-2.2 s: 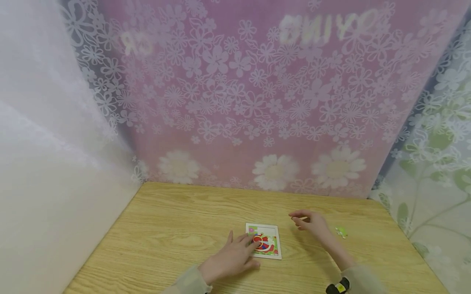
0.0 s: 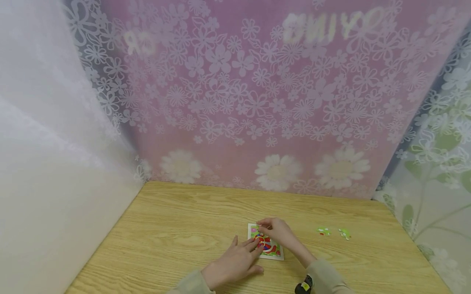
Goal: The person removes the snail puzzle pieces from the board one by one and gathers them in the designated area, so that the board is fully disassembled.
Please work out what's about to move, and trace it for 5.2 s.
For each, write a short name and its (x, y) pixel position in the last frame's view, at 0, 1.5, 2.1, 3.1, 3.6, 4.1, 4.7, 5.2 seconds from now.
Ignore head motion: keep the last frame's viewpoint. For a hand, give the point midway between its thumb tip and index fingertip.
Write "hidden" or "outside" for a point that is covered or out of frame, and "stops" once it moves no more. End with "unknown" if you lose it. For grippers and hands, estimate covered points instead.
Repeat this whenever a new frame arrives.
green puzzle piece with purple spot: (254, 229) (254, 229) (254, 229) (255, 231) (259, 225) (269, 222) (290, 220) (302, 222)
right hand: (262, 226) (265, 229) (264, 229) (261, 229) (266, 219) (274, 215) (295, 213) (306, 216)

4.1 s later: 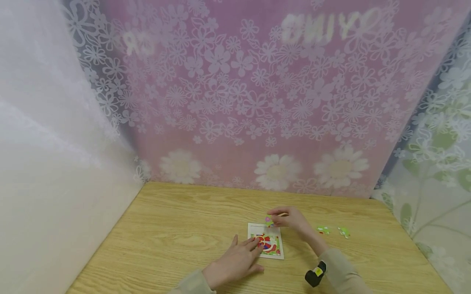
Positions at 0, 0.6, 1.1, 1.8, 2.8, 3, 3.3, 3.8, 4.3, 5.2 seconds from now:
green puzzle piece with purple spot: (269, 221) (290, 219) (301, 221) (301, 227) stops
right hand: (274, 214) (295, 212) (306, 215) (306, 223) (309, 215) (308, 216) (304, 219) (293, 225) (283, 232) (279, 238)

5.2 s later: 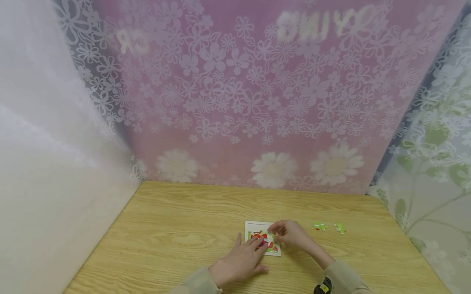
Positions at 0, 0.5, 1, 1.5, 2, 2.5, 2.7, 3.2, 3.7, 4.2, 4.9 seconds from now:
white, red and green puzzle piece: (270, 238) (270, 238) (270, 238) (270, 237) (270, 237) (270, 236) (272, 235) (282, 228) (295, 226) (316, 225) (338, 234)
right hand: (275, 235) (274, 238) (273, 237) (273, 236) (274, 236) (275, 234) (276, 231) (286, 222) (301, 221) (321, 221) (343, 229)

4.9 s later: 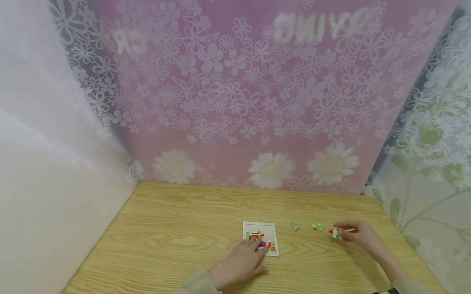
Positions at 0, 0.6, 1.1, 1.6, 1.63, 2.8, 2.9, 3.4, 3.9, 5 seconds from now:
white, red and green puzzle piece: (335, 233) (344, 243) stops
right hand: (340, 229) (347, 238) (345, 241) (345, 232) (345, 232) (307, 220) (303, 219) (288, 219) (275, 221) (264, 227)

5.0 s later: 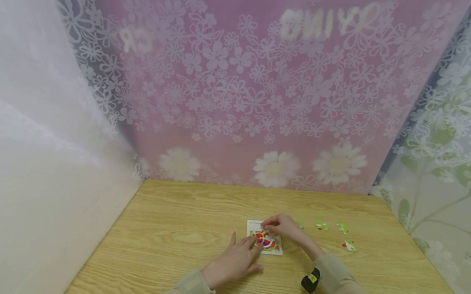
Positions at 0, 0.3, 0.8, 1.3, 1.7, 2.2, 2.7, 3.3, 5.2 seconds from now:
red and yellow snail shell puzzle piece: (263, 236) (263, 236) (263, 236) (263, 237) (263, 236) (264, 234) (270, 226) (289, 224) (327, 242)
right hand: (268, 226) (267, 229) (266, 229) (266, 234) (266, 233) (267, 228) (274, 219) (293, 218) (330, 235)

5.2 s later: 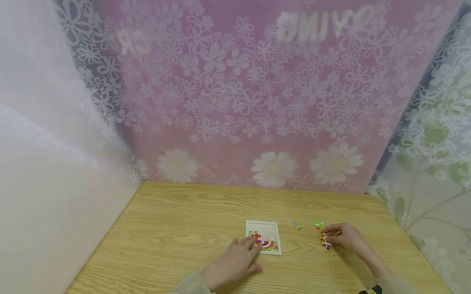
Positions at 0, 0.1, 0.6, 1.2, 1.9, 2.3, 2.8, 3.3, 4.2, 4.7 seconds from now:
right hand: (328, 234) (327, 234) (326, 228) (318, 219) (291, 217) (275, 218) (266, 223) (261, 227) (259, 227) (259, 232)

